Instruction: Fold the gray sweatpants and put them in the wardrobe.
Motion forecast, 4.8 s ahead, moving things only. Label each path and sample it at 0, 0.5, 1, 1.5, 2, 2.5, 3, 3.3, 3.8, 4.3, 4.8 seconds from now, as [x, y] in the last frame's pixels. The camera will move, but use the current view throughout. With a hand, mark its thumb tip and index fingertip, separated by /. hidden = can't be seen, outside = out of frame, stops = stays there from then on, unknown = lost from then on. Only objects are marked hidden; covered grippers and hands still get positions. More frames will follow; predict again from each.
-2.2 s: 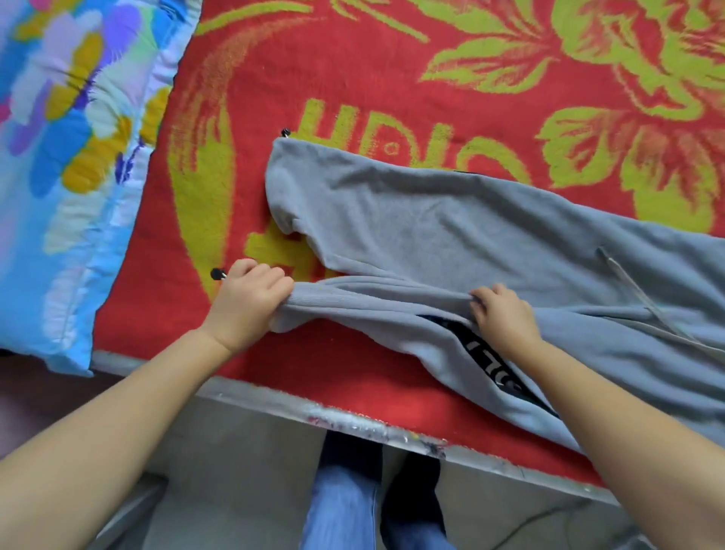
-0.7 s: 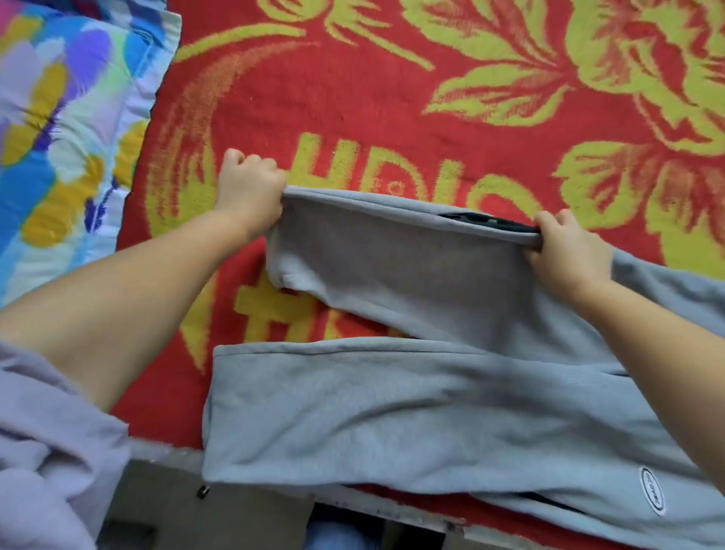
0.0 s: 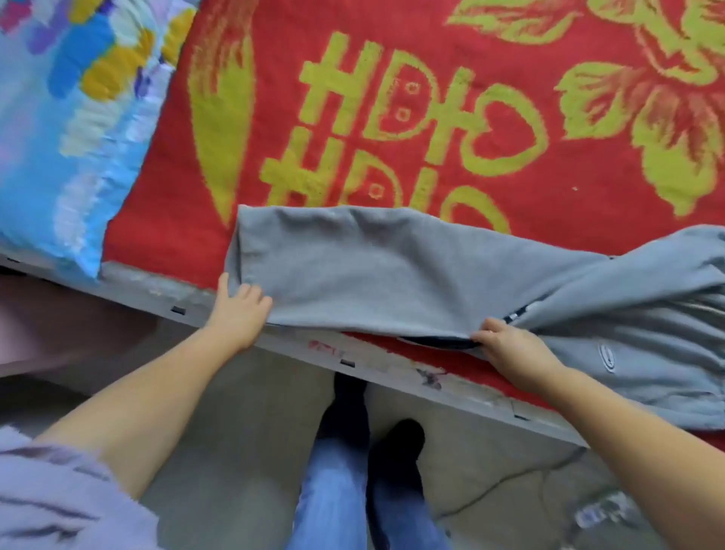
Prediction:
gray sweatpants: [510, 295] [473, 271] [524, 277] [521, 303] [528, 312] [579, 305] [435, 275] [425, 277] [451, 283] [436, 262] [388, 281]
left hand: [241, 317]/[257, 303] [555, 270]/[545, 267] [624, 277]/[619, 276] [545, 391]/[564, 362] [441, 374]/[466, 350] [694, 285]/[695, 294] [479, 303]/[449, 282] [451, 303]/[436, 295] [282, 297]/[246, 295] [234, 263]/[222, 265] [245, 283]/[242, 294]
right hand: [479, 344]/[467, 334] [680, 240]/[645, 227] [723, 253]/outside [718, 429]/[689, 383] outside/[717, 347] outside [600, 284]/[625, 260] [570, 287]/[574, 293] [573, 267]/[591, 229] [345, 319]/[342, 313] [283, 181]/[287, 184]

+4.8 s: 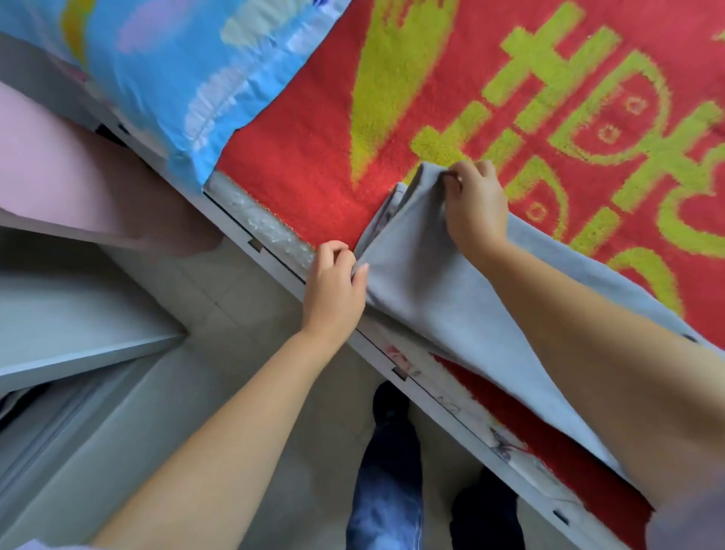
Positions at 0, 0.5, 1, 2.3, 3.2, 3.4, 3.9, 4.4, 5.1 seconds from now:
gray sweatpants: [527, 340] [531, 329] [609, 357] [499, 300] [504, 286] [517, 291] [514, 292] [569, 337] [517, 278]
left hand: [360, 268]/[352, 278] [360, 244]/[351, 250] [709, 430]/[718, 370] [469, 314]/[427, 281] [572, 431]/[582, 419] [546, 454]/[568, 460] [605, 406]/[567, 335] [563, 452]/[559, 392] [500, 311]/[481, 255]
right hand: [451, 175]/[449, 178] [444, 198]/[454, 165] outside [547, 281]/[568, 229] [653, 298]/[627, 262] [675, 276]/[662, 290] [627, 338]/[591, 306] [682, 382]/[684, 391] [550, 286]/[532, 246]

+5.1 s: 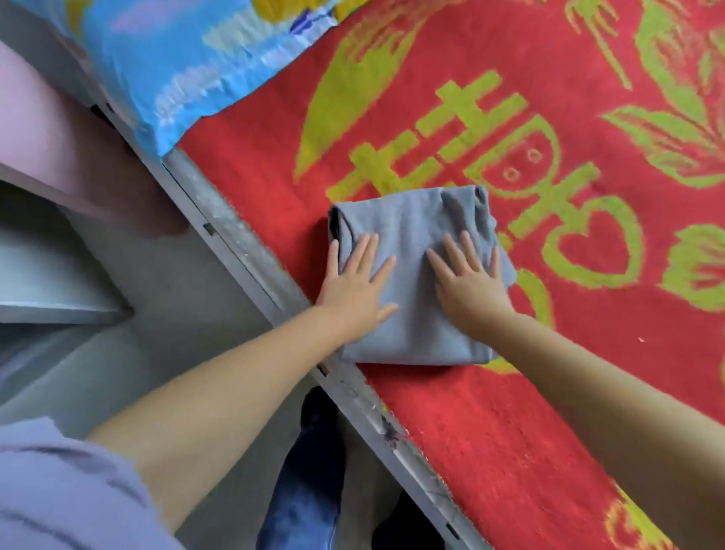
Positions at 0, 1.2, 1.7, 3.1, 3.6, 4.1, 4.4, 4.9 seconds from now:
gray sweatpants: [413, 276] [246, 172] hidden outside outside outside outside outside
left hand: [394, 300]/[386, 252] [166, 230]/[206, 142] outside outside outside outside outside outside
right hand: [440, 287]/[431, 251] [352, 200]/[282, 140] outside outside outside outside outside outside

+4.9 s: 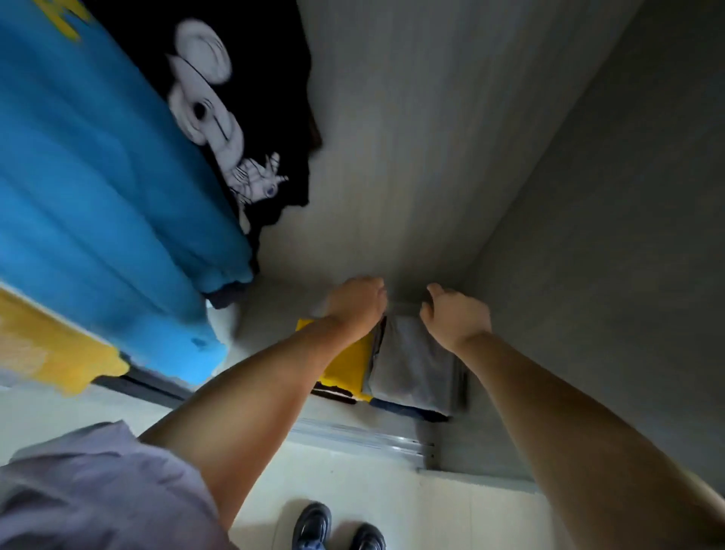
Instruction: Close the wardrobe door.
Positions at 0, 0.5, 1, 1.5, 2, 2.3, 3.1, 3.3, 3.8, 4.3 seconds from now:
gray sliding wardrobe door: outside outside outside outside outside outside outside [180, 14] [344, 65] [380, 52]
left hand: [380, 283]/[377, 288] [156, 264]/[168, 240] outside outside outside outside unknown
right hand: [424, 298]/[429, 284] [214, 211]/[202, 166] outside unknown

